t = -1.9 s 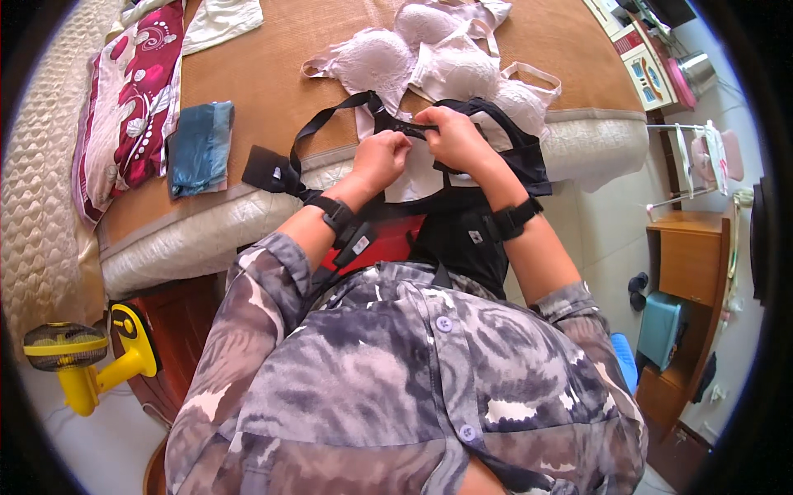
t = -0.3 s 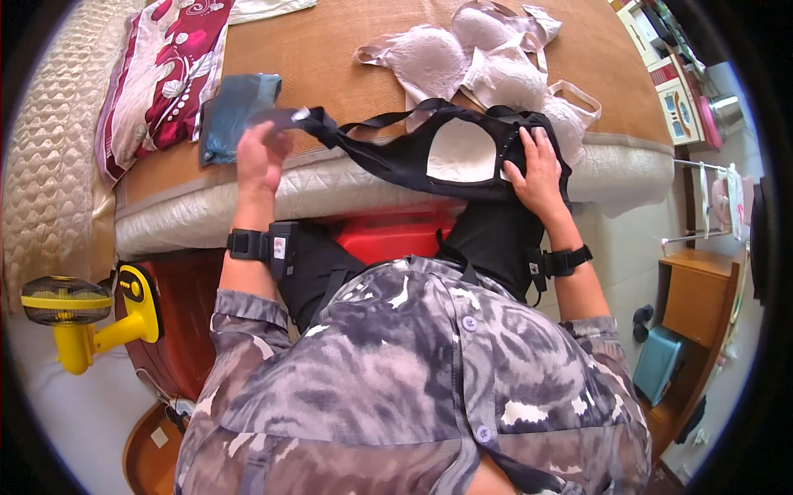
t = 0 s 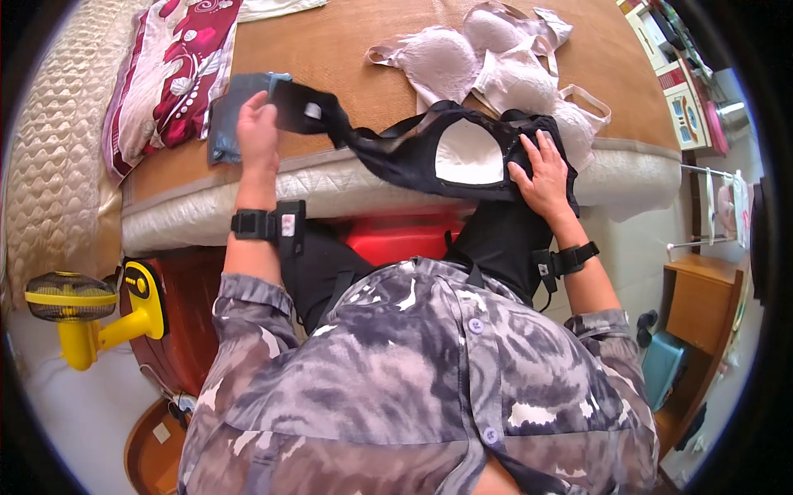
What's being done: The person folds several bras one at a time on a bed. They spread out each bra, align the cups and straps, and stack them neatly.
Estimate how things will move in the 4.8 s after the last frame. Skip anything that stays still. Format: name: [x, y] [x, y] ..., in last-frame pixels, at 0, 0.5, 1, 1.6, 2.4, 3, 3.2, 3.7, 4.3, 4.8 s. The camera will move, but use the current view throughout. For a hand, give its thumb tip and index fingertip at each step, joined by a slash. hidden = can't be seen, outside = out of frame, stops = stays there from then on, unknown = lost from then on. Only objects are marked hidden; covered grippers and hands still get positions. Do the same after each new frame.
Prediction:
left hand: [271, 107]/[265, 95] [351, 133]/[338, 140] [311, 148]/[307, 147] [341, 153]/[333, 156] [387, 172]/[392, 164] [336, 159]/[334, 152] [349, 152]/[334, 145] [339, 122]/[342, 117] [339, 173]/[353, 149] [300, 145]/[298, 141]

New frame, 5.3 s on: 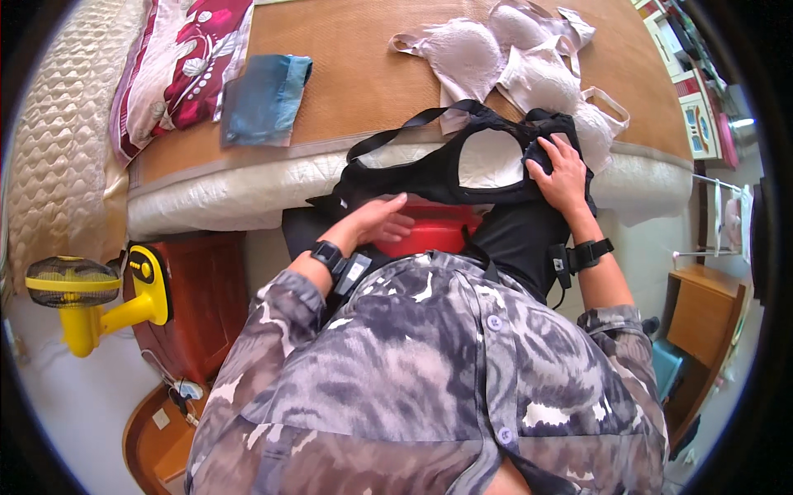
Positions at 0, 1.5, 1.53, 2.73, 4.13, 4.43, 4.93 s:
left hand: [405, 195]/[411, 210] [486, 178]/[499, 148] [487, 176]/[499, 146] [501, 189]/[520, 174] [436, 184]/[425, 180] [443, 162]/[435, 142] [440, 158]/[436, 143]
right hand: [531, 164]/[542, 140] [554, 189]/[551, 167] [553, 185]/[549, 164] [559, 195]/[558, 182] [586, 178]/[584, 172] [588, 179]/[590, 168] [579, 180]/[596, 158]

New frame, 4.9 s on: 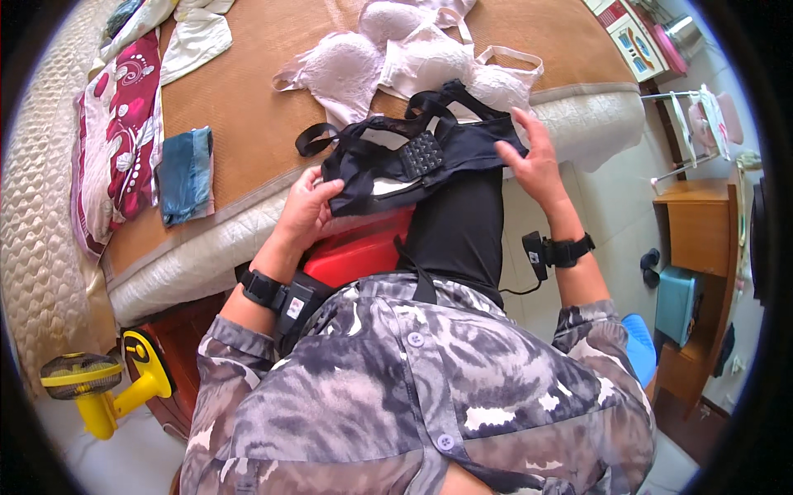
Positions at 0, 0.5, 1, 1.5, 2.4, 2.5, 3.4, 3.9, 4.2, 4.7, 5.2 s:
black bra: [424, 153] [414, 139] [413, 149] [412, 149] [416, 115] [436, 84] [487, 36] [498, 42] [499, 66] [416, 139] [395, 168]
left hand: [342, 181]/[338, 166] [343, 145]/[338, 129] [337, 168]/[333, 153] [313, 162]/[312, 150] [318, 170]/[323, 156] [326, 180]/[331, 165] [313, 50]/[328, 27] [394, 24]/[386, 16] [411, 56]/[395, 34] [372, 144]/[404, 118] [360, 193]/[393, 132]
right hand: [500, 149]/[514, 119] [437, 173]/[420, 145] [441, 171]/[433, 158] [434, 168]/[428, 156] [426, 145]/[418, 130] [444, 97]/[430, 96] [563, 33]/[551, 6] [559, 52]/[542, 27] [546, 65]/[523, 42] [463, 61]/[430, 63] [435, 78]/[403, 83]

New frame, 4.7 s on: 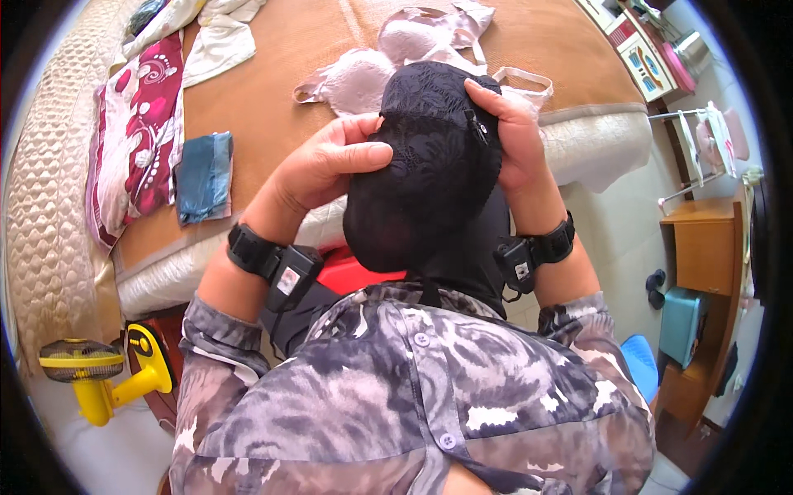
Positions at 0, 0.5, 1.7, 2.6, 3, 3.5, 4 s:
black bra: [428, 155] [406, 182] [448, 90] [461, 99] [499, 50] [465, 89] [468, 111]
left hand: [388, 157]/[418, 134] [376, 201]/[407, 147] [421, 99]/[431, 89] [430, 105]/[438, 114] [450, 26]/[458, 24] [439, 92]/[449, 96] [454, 127]/[456, 136]
right hand: [473, 83]/[442, 84] [447, 98]/[418, 102] [463, 100]/[438, 87] [525, 143]/[522, 131] [551, 95]/[545, 81] [522, 136]/[518, 127] [526, 154]/[524, 151]

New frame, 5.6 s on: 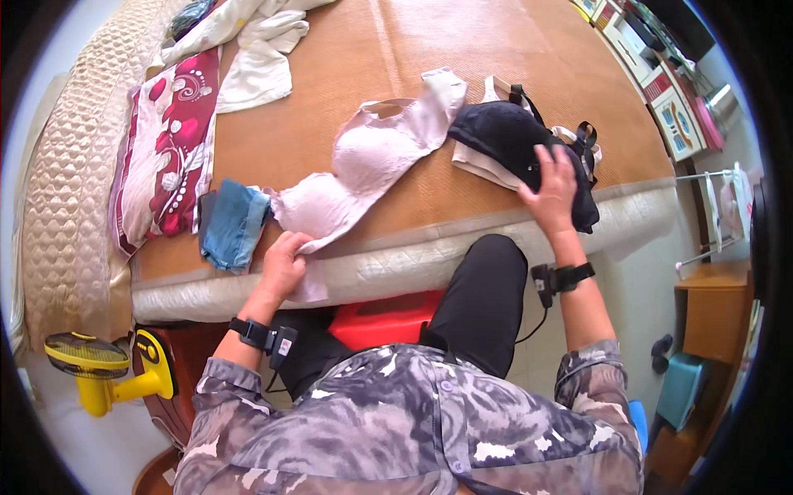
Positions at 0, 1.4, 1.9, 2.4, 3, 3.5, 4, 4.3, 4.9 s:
pink lace bra: [353, 183] [269, 281] [291, 240] [351, 249] [354, 263] [356, 259] [352, 248] [357, 264] [350, 254]
left hand: [298, 256]/[310, 245] [242, 233]/[245, 210] [260, 209]/[265, 196] [328, 189]/[313, 197] [290, 202]/[332, 197] [276, 241]/[307, 226] [301, 222]/[274, 198] [384, 245]/[365, 202] [288, 224]/[302, 212]
right hand: [525, 184]/[541, 147] [267, 242]/[252, 220] [303, 206]/[292, 192] [355, 198]/[340, 185] [367, 187]/[339, 180] [376, 173]/[349, 178] [368, 179]/[345, 178] [362, 192]/[336, 189] unknown

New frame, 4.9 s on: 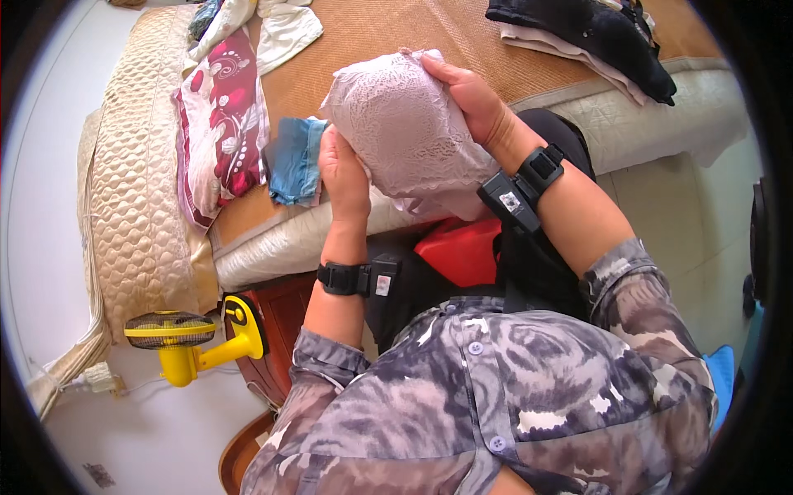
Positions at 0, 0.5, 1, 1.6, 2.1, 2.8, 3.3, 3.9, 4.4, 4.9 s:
pink lace bra: [406, 134] [408, 142] [409, 148] [410, 149] [410, 150] [410, 151] [411, 152] [394, 155] [397, 144] [411, 152]
left hand: [338, 127]/[354, 114] [348, 134]/[355, 113] [388, 150]/[377, 119] [388, 149]/[377, 122] [383, 153]/[379, 129] [381, 152]/[378, 128] unknown

